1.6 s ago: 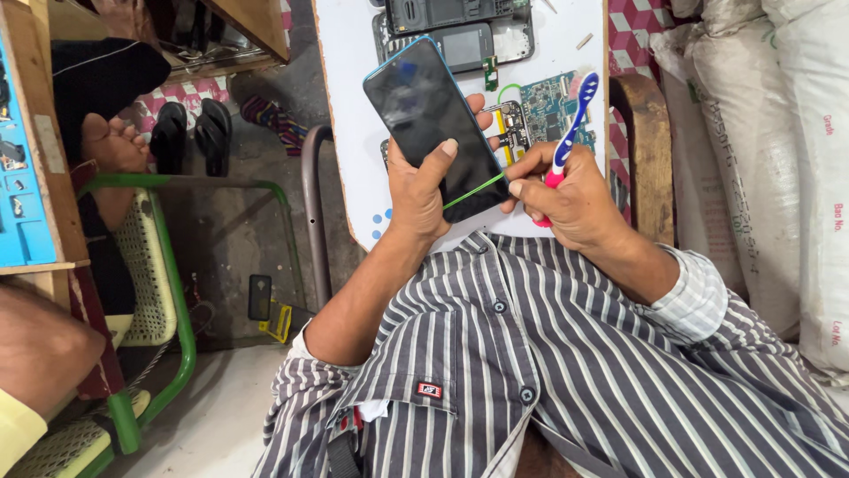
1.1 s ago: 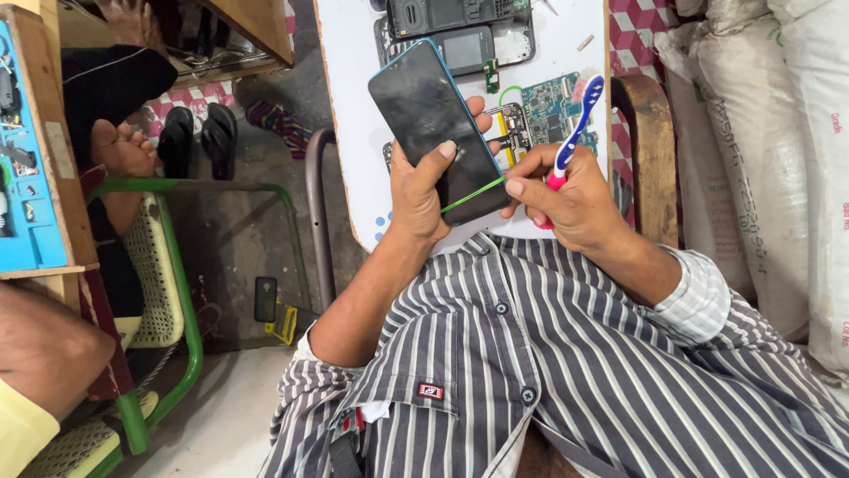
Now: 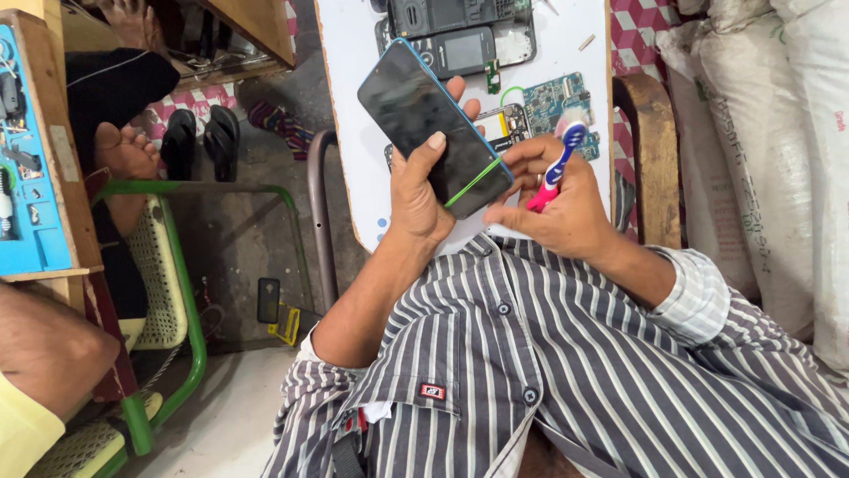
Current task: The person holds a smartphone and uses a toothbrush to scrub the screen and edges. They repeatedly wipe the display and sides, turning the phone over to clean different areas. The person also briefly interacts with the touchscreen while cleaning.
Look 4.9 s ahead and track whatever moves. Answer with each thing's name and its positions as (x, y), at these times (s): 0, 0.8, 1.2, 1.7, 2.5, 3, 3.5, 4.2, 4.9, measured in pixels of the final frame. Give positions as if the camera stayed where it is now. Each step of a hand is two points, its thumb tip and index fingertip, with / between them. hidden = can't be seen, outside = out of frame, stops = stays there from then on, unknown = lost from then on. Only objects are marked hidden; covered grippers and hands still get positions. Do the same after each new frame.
blue smartphone with green rubber band: (435, 129) (493, 201) (504, 200) (510, 206) (530, 208) (525, 204) (522, 217) (507, 218) (516, 209)
blue and pink toothbrush: (557, 167) (593, 99) (616, 121) (603, 115) (618, 92) (639, 100) (624, 109) (611, 148) (580, 161)
left hand: (443, 137)/(436, 87) (493, 164)/(524, 148) (509, 175)/(522, 156) (516, 193)/(538, 167) (542, 194)/(566, 164) (529, 195)/(534, 161) (513, 183)/(524, 162) (496, 176)/(498, 156) (476, 168)/(484, 146)
right hand: (496, 214)/(507, 164) (533, 110)/(517, 116) (551, 132)/(540, 130) (548, 158)/(548, 145) (574, 140)/(569, 137) (582, 141)/(580, 140) (566, 134)/(562, 129) (554, 168)/(551, 130) (543, 191)/(533, 159)

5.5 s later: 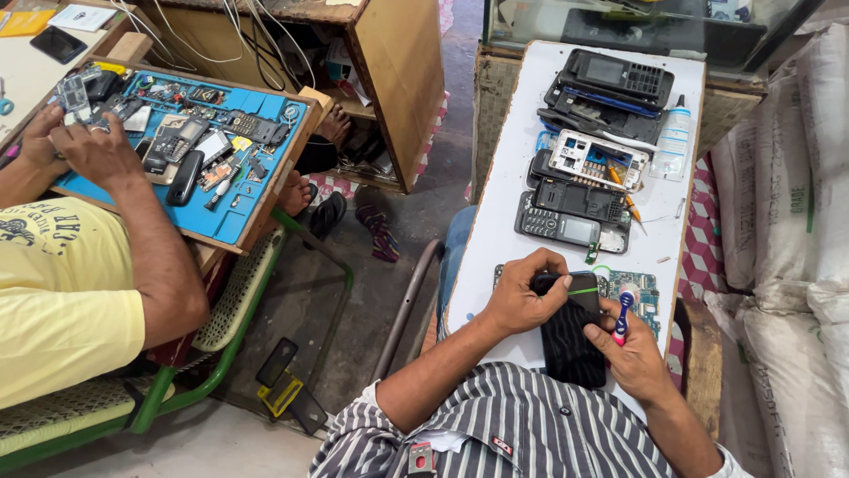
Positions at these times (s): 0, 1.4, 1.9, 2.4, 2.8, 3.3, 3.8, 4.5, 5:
blue smartphone with green rubber band: (572, 329) (578, 329) (577, 329) (574, 330) (572, 331) (571, 332) (582, 323) (594, 326) (590, 327)
blue and pink toothbrush: (622, 323) (633, 320) (632, 319) (626, 319) (624, 317) (621, 318) (637, 312) (642, 313) (635, 316)
left hand: (567, 280)/(564, 274) (573, 285)/(582, 269) (572, 286)/(583, 269) (572, 283)/(568, 269) (572, 283)/(578, 269) (572, 283)/(583, 268) (577, 277)/(583, 262) (587, 276)/(597, 261) (584, 270)/(599, 261)
right hand: (589, 329)/(583, 301) (599, 325)/(591, 299) (596, 324)/(590, 300) (592, 322)/(585, 303) (590, 323)/(583, 300) (588, 324)/(583, 302) (606, 316)/(594, 293) stops

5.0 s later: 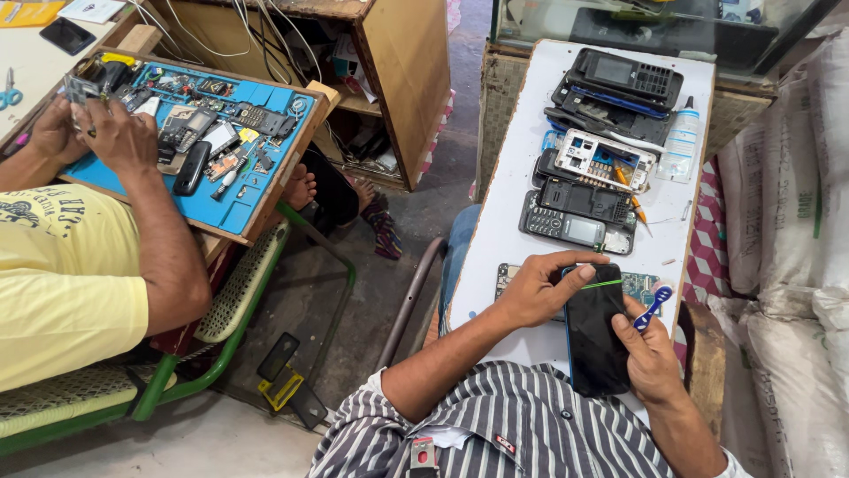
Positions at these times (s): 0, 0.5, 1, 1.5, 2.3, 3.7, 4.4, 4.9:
blue smartphone with green rubber band: (597, 329) (593, 331) (594, 331) (595, 330) (592, 329) (586, 329) (605, 301) (605, 302)
blue and pink toothbrush: (642, 320) (636, 323) (640, 321) (641, 320) (637, 319) (633, 319) (686, 316) (684, 321)
left hand: (593, 272)/(608, 264) (590, 282)/(588, 269) (588, 273)/(588, 268) (594, 276)/(603, 266) (592, 280)/(582, 266) (584, 280)/(574, 267) (545, 265)/(557, 238) (549, 283)/(557, 259)
right hand: (617, 316)/(602, 291) (608, 318)/(594, 294) (612, 318)/(597, 293) (612, 317)/(596, 293) (608, 315)/(595, 291) (605, 319)/(590, 295) (670, 306)/(646, 282) (646, 336)/(647, 277)

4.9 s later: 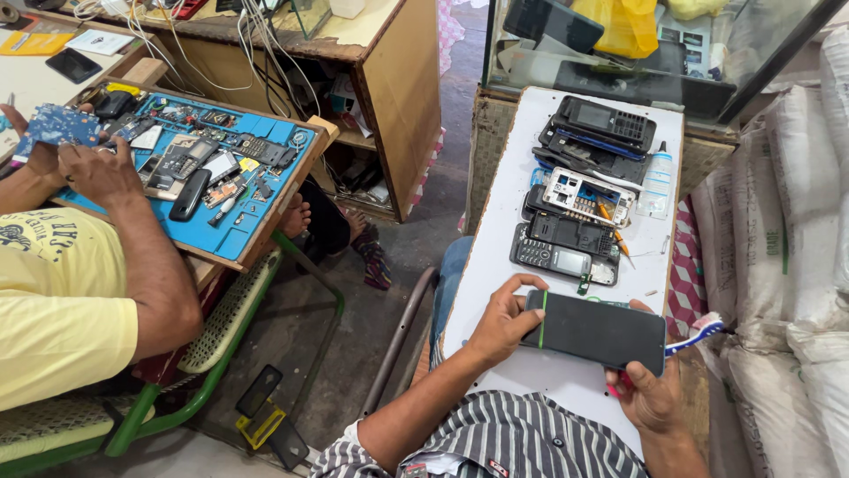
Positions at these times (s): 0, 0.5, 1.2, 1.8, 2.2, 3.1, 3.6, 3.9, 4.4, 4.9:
blue smartphone with green rubber band: (593, 332) (606, 348) (566, 316) (561, 308) (559, 307) (558, 306) (542, 306) (543, 301) (543, 301) (537, 296)
blue and pink toothbrush: (669, 351) (657, 327) (622, 358) (631, 352) (649, 352) (640, 346) (653, 325) (656, 327) (635, 320) (589, 274)
blue-green circuit board: (620, 320) (620, 320) (620, 320) (620, 320) (620, 320) (613, 314) (611, 303) stops
left hand: (539, 312)/(546, 289) (578, 401)/(592, 317) (576, 346)/(569, 291) (572, 336)/(563, 289) (571, 333)/(563, 288) (569, 332)/(561, 287) (554, 324)/(549, 282) (557, 321)/(554, 278) (558, 321)/(555, 279) (547, 311)/(554, 279)
right hand: (633, 366)/(632, 307) (639, 373)/(613, 316) (603, 364)/(615, 343) (607, 364)/(620, 340) (622, 366)/(638, 330) (627, 351)/(631, 325) (628, 333)/(635, 305) (628, 333)/(642, 306) (623, 315)/(622, 299) (567, 282)/(588, 288)

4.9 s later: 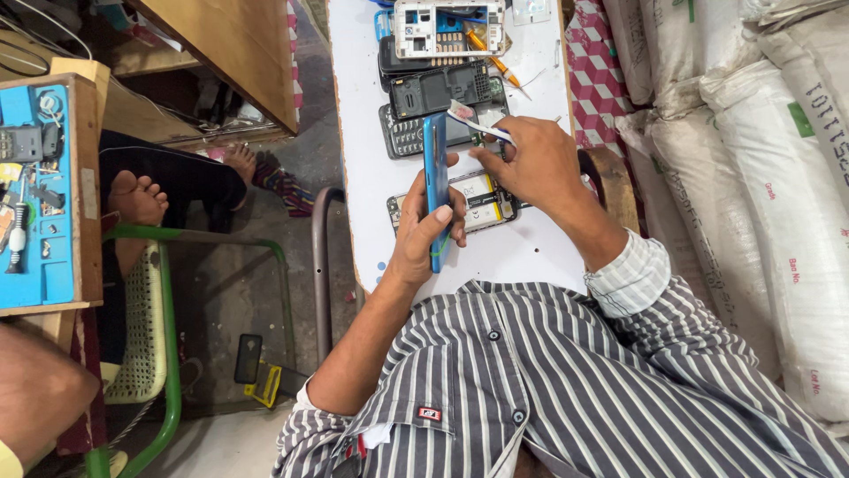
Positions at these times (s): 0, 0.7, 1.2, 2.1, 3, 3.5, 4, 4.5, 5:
blue smartphone with green rubber band: (435, 193) (427, 191) (430, 198) (452, 247) (453, 200) (414, 207) (428, 178) (460, 172) (455, 170)
blue and pink toothbrush: (494, 131) (547, 134) (496, 155) (515, 132) (550, 153) (544, 142) (551, 134) (530, 192) (544, 181)
blue-green circuit board: (525, 166) (525, 166) (525, 174) (526, 190) (525, 180) (522, 170) (519, 158) stops
left hand: (447, 210)/(453, 159) (438, 210)/(444, 156) (437, 218)/(449, 176) (451, 278)/(489, 200) (461, 225)/(472, 162) (419, 223)/(434, 172) (427, 184)/(435, 149) (461, 190)/(432, 147) (462, 187)/(423, 147)
right hand: (473, 153)/(500, 149) (523, 160)/(531, 146) (511, 163)/(499, 148) (513, 139)/(509, 121) (530, 163)/(533, 149) (528, 144)/(531, 128) (558, 145)/(540, 129) (504, 201)/(497, 186) (518, 186)/(506, 174)

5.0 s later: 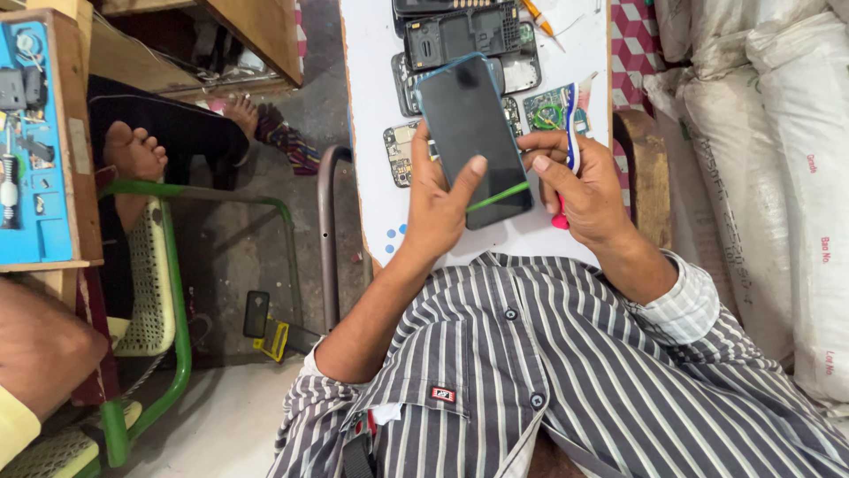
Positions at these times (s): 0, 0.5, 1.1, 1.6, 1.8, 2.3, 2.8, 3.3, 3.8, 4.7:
blue smartphone with green rubber band: (474, 141) (448, 129) (455, 128) (465, 120) (461, 122) (460, 147) (462, 172) (466, 172) stops
blue and pink toothbrush: (572, 157) (552, 171) (554, 164) (571, 156) (571, 161) (557, 194) (527, 227) (527, 236) (528, 222) (541, 207)
left hand: (481, 160)/(438, 113) (452, 149)/(412, 107) (460, 161)/(412, 103) (448, 159)/(415, 102) (450, 160)/(418, 106) (461, 184)/(439, 116) (489, 197)/(466, 141) (501, 203)/(468, 142) (499, 199)/(467, 144) (490, 186)/(465, 144)
right hand: (541, 162)/(529, 147) (526, 178)/(517, 187) (527, 171)/(518, 177) (541, 169)/(537, 164) (538, 180)/(535, 173) (511, 225)/(519, 203) (488, 261)/(506, 158) (488, 264)/(503, 163) (495, 261)/(506, 155) (504, 252)/(506, 144)

